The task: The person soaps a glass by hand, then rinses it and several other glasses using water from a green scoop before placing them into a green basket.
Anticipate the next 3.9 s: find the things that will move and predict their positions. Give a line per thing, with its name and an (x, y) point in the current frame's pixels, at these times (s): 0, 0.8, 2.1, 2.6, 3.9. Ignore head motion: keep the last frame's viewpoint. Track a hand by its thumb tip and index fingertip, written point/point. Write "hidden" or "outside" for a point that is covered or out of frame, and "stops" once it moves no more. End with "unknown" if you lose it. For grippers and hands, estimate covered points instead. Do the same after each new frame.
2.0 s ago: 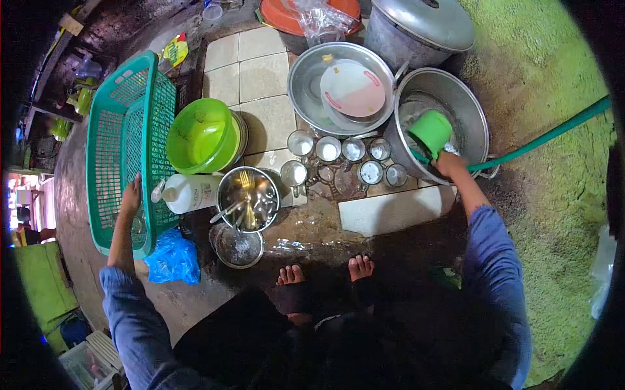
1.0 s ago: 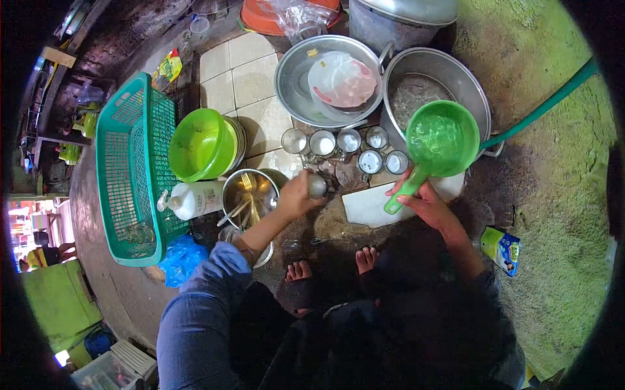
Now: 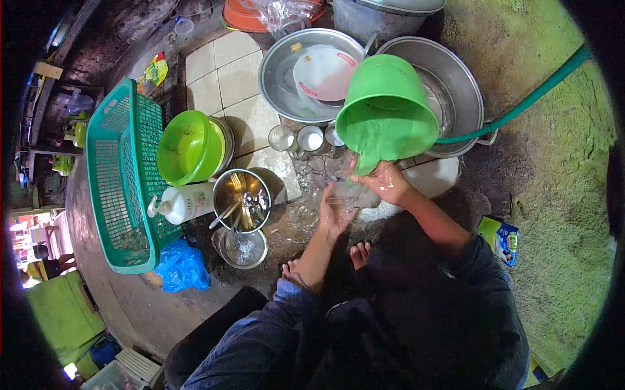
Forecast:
green plastic water scoop: (387, 111) (395, 102) (442, 85) (407, 91) (442, 106)
clear glass mug: (352, 195) (358, 169) (370, 167) (293, 194) (138, 212)
left hand: (330, 183)/(347, 182) (367, 194)/(357, 162) (346, 159)/(380, 169) (295, 178)/(304, 186) (142, 206)/(129, 210)
right hand: (353, 179)/(351, 167) (375, 156)/(375, 145) (405, 160)/(415, 150) (378, 180)/(385, 164) (437, 146)/(437, 152)

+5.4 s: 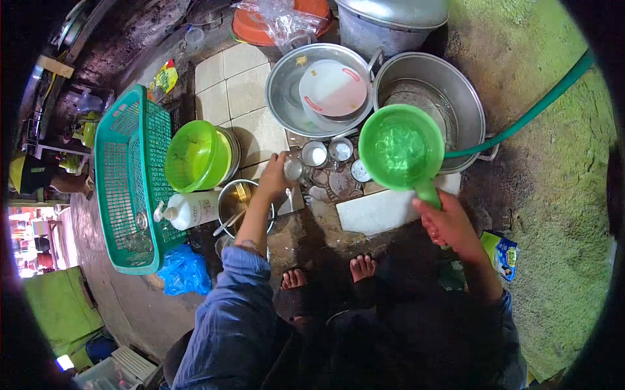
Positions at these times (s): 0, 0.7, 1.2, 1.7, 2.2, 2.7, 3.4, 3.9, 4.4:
green plastic water scoop: (401, 149) (375, 172) (369, 176) (385, 141) (381, 145) (422, 90) (418, 90) (414, 91) (413, 93)
clear glass mug: (293, 170) (325, 204) (332, 208) (341, 202) (340, 191) (346, 202) (167, 228) (114, 217) (133, 227)
left hand: (295, 184)/(291, 155) (338, 210)/(313, 191) (316, 200)/(332, 199) (352, 214)/(341, 187) (354, 207)/(336, 175) (341, 183)/(354, 195) (138, 232)/(172, 212) (112, 218)/(108, 217) (131, 218)/(122, 225)
right hand: (418, 199)/(423, 209) (392, 221)/(400, 211) (388, 229)/(396, 222) (399, 205)/(409, 196) (402, 213)/(411, 198) (414, 145)/(426, 141) (415, 136)/(424, 132) stops

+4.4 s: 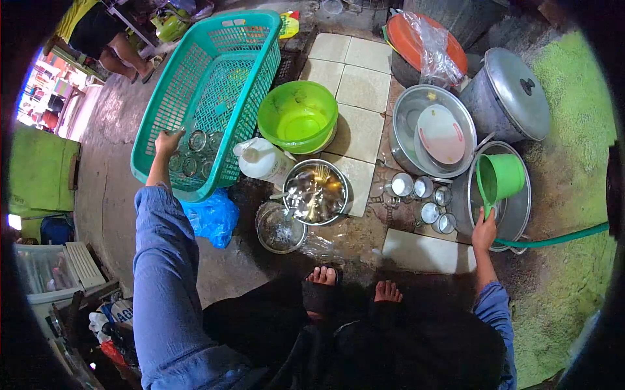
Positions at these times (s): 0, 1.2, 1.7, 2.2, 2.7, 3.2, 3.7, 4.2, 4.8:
green plastic water scoop: (499, 178) (491, 193) (492, 199) (470, 178) (462, 192) (463, 191) (513, 180) (476, 196) (493, 205)
clear glass mug: (400, 185) (400, 185) (401, 186) (399, 204) (388, 238) (410, 247) (400, 223) (405, 226) (428, 231)
left hand: (183, 131)/(167, 132) (183, 113)/(184, 110) (409, 209)/(418, 181) (406, 221)/(402, 196) (391, 227)/(403, 230) (425, 235)/(424, 215) (412, 212)/(409, 195) (408, 209)/(420, 219) (445, 239)/(431, 233)
right hand: (483, 209)/(490, 208) (494, 204)/(490, 204) (447, 233)/(453, 216) (430, 219)/(431, 207) (425, 228)/(426, 214) (435, 229)/(434, 221) (489, 218)/(492, 215) (473, 214)/(477, 217) (486, 245)/(490, 240)

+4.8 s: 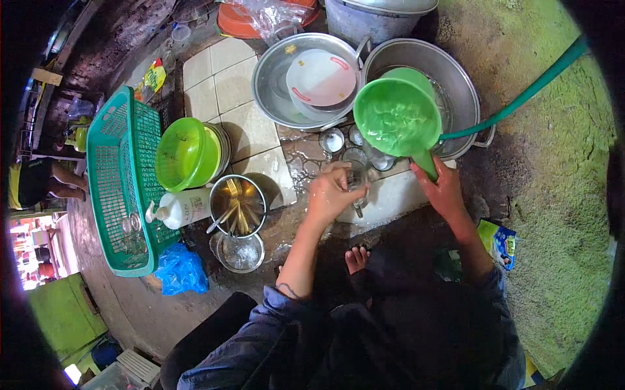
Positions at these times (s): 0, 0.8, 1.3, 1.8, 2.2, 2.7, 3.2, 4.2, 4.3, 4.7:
green plastic water scoop: (397, 116) (422, 117) (435, 109) (416, 123) (461, 129) (372, 75) (400, 95) (420, 120) (424, 122) (423, 107)
clear glass mug: (353, 182) (344, 179) (380, 185) (350, 238) (256, 288) (75, 209) (102, 233) (122, 231) stops
left hand: (363, 186)/(340, 190) (346, 175)/(335, 164) (357, 173)/(373, 176) (382, 209)/(380, 208) (248, 266)/(288, 230) (84, 204)/(71, 210) (102, 225)/(96, 238) (123, 227)/(114, 226) (125, 228)/(117, 225) (128, 236)/(121, 228)
right hand: (415, 168)/(420, 157) (405, 184)/(417, 172) (405, 182)/(412, 159) (390, 222)/(385, 188) (455, 204)/(424, 193) (412, 121)/(414, 153) (414, 148)/(418, 168) (424, 158)/(421, 174) (427, 159)/(424, 175) (428, 141)/(432, 155)

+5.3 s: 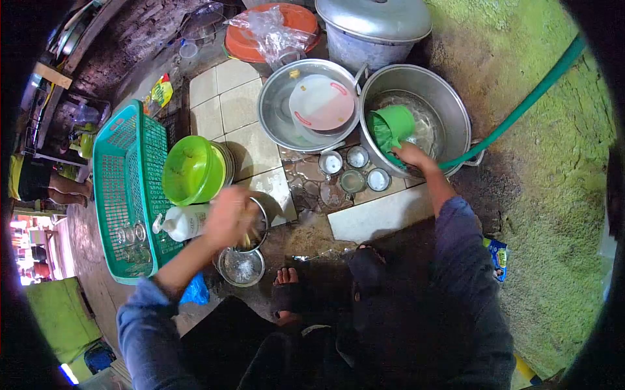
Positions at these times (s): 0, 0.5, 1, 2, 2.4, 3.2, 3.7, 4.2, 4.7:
green plastic water scoop: (391, 128) (390, 125) (372, 139) (358, 136) (377, 136) (361, 138) (408, 149) (423, 143) (402, 134)
clear glass mug: (331, 163) (331, 163) (321, 172) (325, 187) (335, 191) (313, 216) (122, 178) (138, 200) (141, 216)
left hand: (252, 212)/(253, 194) (337, 174)/(313, 157) (335, 176)/(308, 163) (338, 197)/(315, 174) (316, 184)/(333, 188) (318, 203)/(326, 206) (117, 180)/(113, 179) (143, 195)/(133, 192) (154, 205)/(150, 200)
right hand: (391, 148)/(396, 148) (399, 168)/(403, 172) (380, 188)/(385, 180) (372, 198)/(378, 190) (368, 204)/(381, 186) (349, 210)/(351, 195) (389, 205)/(394, 200) (408, 183)/(410, 190) (406, 151)/(413, 157)

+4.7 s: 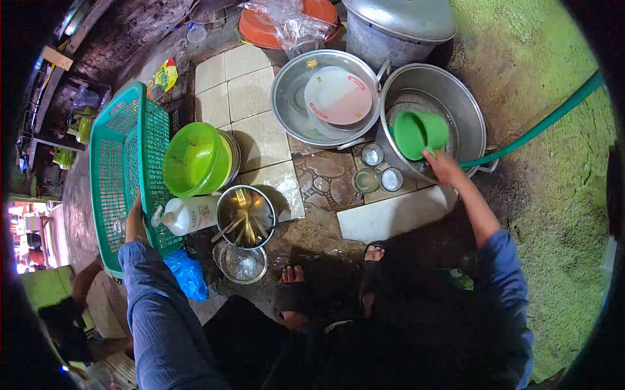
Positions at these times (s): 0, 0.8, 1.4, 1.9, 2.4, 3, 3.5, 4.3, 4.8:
green plastic water scoop: (420, 135) (420, 126) (414, 139) (402, 150) (399, 140) (430, 125) (418, 111) stops
clear glass mug: (139, 207) (137, 224) stops
clear glass mug: (366, 181) (366, 181) (372, 169) (359, 195) (362, 187) (367, 191) (350, 185) (123, 196) (141, 201)
left hand: (152, 195)/(148, 189) (250, 164)/(248, 152) (374, 192)/(371, 169) (347, 183)/(360, 187) (369, 207)/(356, 201) (354, 178)/(364, 186) (350, 200)/(365, 163) (126, 199)/(107, 195) (150, 205)/(136, 194)
right hand: (423, 152)/(429, 159) (430, 157)/(432, 170) (419, 183)/(425, 177) (413, 200)/(421, 198) (412, 200)/(420, 192) (429, 174)/(438, 164) (421, 155)/(428, 150) (421, 153)/(430, 144) (420, 153)/(430, 144)

